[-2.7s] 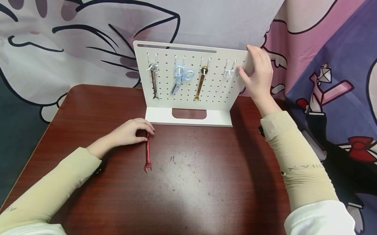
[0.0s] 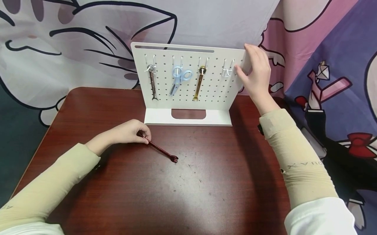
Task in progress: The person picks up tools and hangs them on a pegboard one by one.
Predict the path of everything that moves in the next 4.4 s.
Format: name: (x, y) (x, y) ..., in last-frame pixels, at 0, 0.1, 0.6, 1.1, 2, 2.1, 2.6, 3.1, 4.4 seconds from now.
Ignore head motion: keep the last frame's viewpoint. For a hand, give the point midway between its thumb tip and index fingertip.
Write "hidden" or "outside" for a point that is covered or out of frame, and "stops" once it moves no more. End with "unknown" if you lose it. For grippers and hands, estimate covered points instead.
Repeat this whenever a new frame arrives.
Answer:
red combination wrench: (159, 149) (160, 148) (167, 133) (178, 118) (212, 103) (215, 102) (222, 96) (221, 93) hidden
left hand: (148, 142) (150, 141) (163, 127) (179, 109) (214, 91) (217, 90) (226, 84) (224, 80) unknown

